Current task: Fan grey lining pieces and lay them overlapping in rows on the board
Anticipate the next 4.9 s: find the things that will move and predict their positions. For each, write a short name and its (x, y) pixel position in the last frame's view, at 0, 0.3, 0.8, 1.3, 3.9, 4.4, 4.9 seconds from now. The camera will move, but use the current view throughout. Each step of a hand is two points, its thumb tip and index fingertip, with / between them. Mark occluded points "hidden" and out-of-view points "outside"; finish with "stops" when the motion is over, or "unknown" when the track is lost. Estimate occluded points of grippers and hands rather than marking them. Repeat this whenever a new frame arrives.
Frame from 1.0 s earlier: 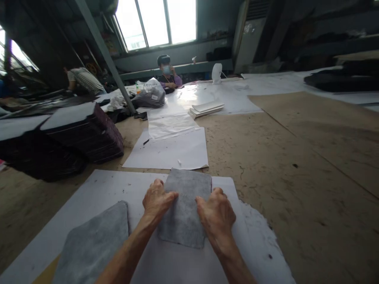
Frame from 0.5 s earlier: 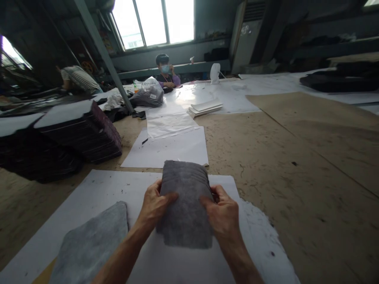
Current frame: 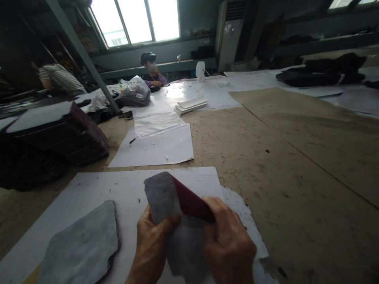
first bunch of grey lining pieces: (181, 225) (198, 239) (194, 234) (203, 242) outside hidden hidden
left hand: (178, 215)/(169, 203) (181, 222)/(178, 213) (185, 216)/(185, 206) (185, 220)/(187, 209) outside outside outside
right hand: (213, 212)/(209, 200) (217, 214)/(210, 213) (224, 218)/(220, 211) (227, 227)/(223, 219) unknown

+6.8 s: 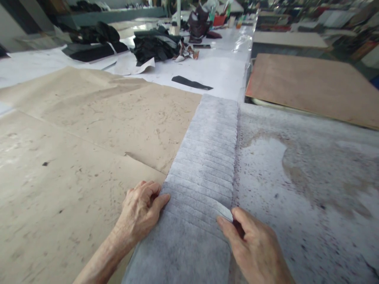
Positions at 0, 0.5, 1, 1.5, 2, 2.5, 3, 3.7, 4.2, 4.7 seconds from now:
first bunch of grey lining pieces: (185, 238) (186, 247) (185, 251) (184, 247) (182, 247) (183, 247) (183, 254) (180, 258) stops
left hand: (167, 193)/(156, 206) (164, 197)/(161, 186) (171, 211)/(170, 197) (171, 212)/(173, 193) (168, 207)/(156, 210) (162, 206)/(153, 218) (161, 208)/(154, 201) (167, 215)/(159, 212) (156, 216)/(145, 230) (155, 217)/(145, 231)
right hand: (224, 213)/(237, 236) (230, 224)/(235, 214) (215, 230)/(225, 233) (219, 228)/(222, 211) (219, 229)/(225, 236) (219, 224)/(228, 240) (223, 227)/(229, 216) (217, 239)/(217, 223) (218, 236)/(226, 246) (219, 231)/(227, 251)

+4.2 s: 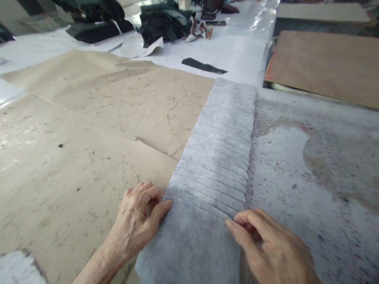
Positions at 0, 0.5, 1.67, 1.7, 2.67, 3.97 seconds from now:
first bunch of grey lining pieces: (194, 238) (193, 239) (204, 255) (204, 254) (195, 245) (194, 260)
left hand: (169, 199)/(159, 210) (168, 200)/(158, 212) (176, 241)/(180, 214) (181, 247)/(186, 219) (204, 273)/(203, 233) (200, 267)/(210, 228)
right hand: (232, 221)/(240, 231) (234, 216)/(242, 235) (238, 241)/(237, 230) (237, 239)/(235, 229) unknown

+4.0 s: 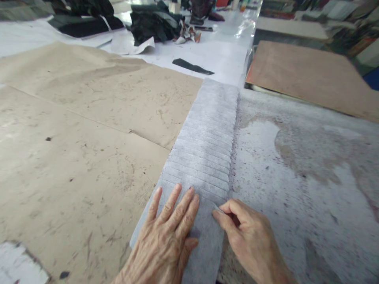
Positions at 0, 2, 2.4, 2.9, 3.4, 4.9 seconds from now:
first bunch of grey lining pieces: (187, 229) (122, 272) stops
left hand: (192, 236)/(200, 201) (187, 239)/(179, 192) outside unknown

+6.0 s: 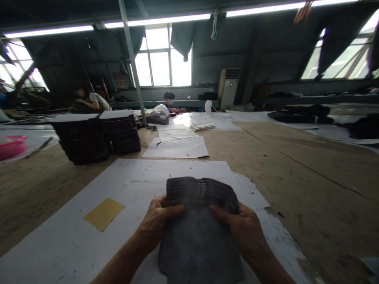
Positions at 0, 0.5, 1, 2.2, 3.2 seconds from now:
second bunch of grey lining pieces: (200, 230) (201, 235) (205, 252) (200, 257) (196, 229)
left hand: (184, 208)/(187, 201) (192, 218)/(190, 216) (196, 225)/(198, 219) (195, 227)/(191, 233) (184, 204)/(183, 200)
right hand: (211, 206)/(212, 202) (214, 199)/(215, 188) (214, 206)/(216, 221) (206, 210)/(192, 199) (210, 203)/(209, 194)

